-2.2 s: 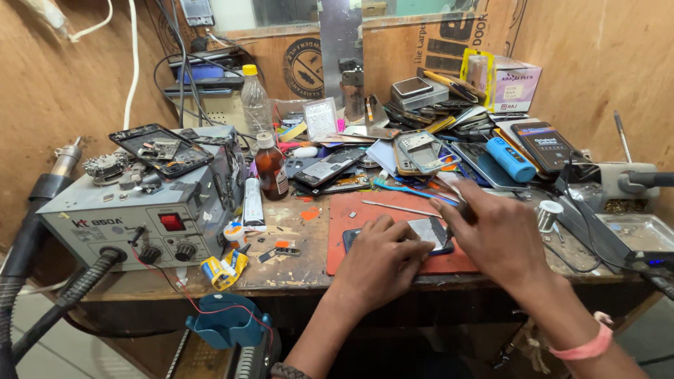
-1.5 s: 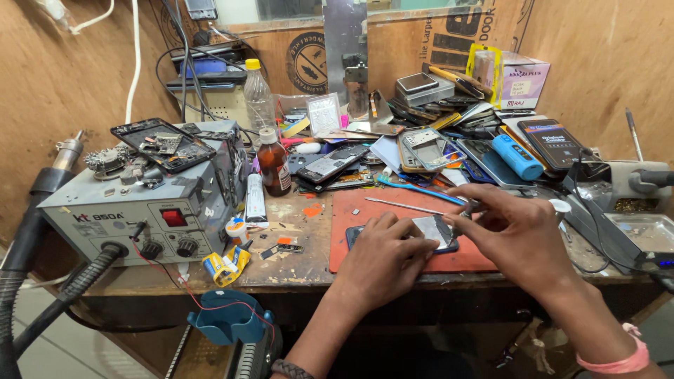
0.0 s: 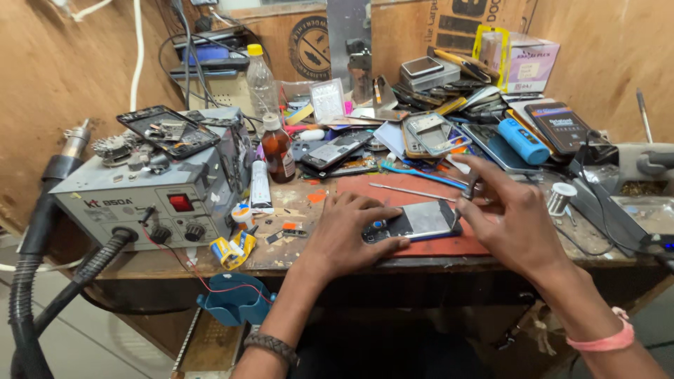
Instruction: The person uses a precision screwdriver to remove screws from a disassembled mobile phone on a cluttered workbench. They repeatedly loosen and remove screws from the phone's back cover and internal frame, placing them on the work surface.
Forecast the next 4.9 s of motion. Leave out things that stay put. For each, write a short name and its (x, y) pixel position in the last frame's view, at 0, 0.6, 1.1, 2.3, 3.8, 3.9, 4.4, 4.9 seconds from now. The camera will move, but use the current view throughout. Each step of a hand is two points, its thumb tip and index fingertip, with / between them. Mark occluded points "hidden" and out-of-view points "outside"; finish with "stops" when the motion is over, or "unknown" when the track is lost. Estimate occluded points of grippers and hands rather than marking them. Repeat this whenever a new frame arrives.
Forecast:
precision screwdriver: (464, 201) (461, 204) (442, 184) (366, 190) (393, 182) (394, 180) (409, 174) (453, 189)
left hand: (402, 246)/(395, 214) (402, 248)/(393, 218) (268, 177)/(310, 172) (320, 186)/(327, 188) (343, 206)/(345, 199) (341, 207)/(345, 198) (355, 205)/(357, 195) (381, 237)/(384, 213)
right hand: (456, 203)/(456, 157) (454, 196)/(457, 156) (426, 196)/(444, 146) (360, 190)/(379, 147) (390, 182)/(412, 144) (388, 180)/(409, 142) (403, 173)/(423, 137) (452, 186)/(466, 161)

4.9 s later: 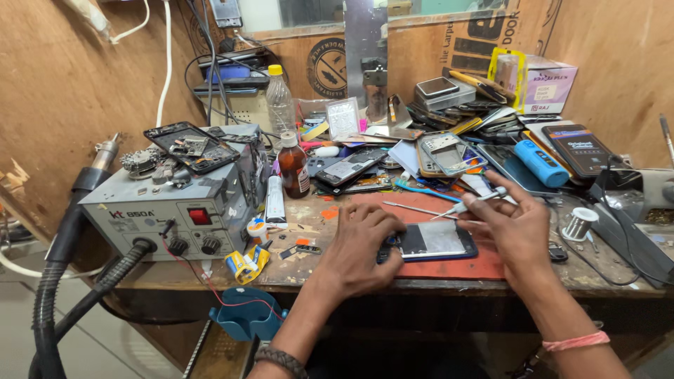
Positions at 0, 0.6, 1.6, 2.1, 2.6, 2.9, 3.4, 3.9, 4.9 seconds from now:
precision screwdriver: (469, 204) (444, 216) (434, 224) (434, 225) (432, 223) (433, 223) (436, 224) (436, 224) (437, 215)
right hand: (468, 201)/(483, 175) (444, 213)/(454, 184) (435, 223)/(441, 190) (436, 222)/(442, 191) (436, 223)/(441, 189) (436, 225)/(441, 189) (441, 224)/(441, 192) (441, 225)/(442, 193) (436, 208)/(449, 171)

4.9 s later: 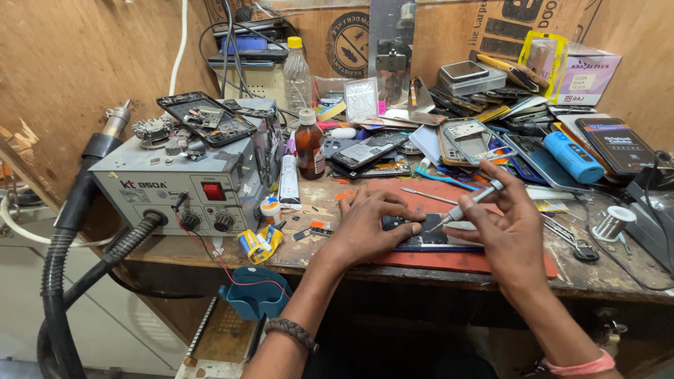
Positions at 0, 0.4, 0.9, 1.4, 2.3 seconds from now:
precision screwdriver: (463, 208) (453, 198) (447, 203) stops
right hand: (464, 202)/(480, 163) (435, 198)/(462, 154) (431, 201)/(453, 161) stops

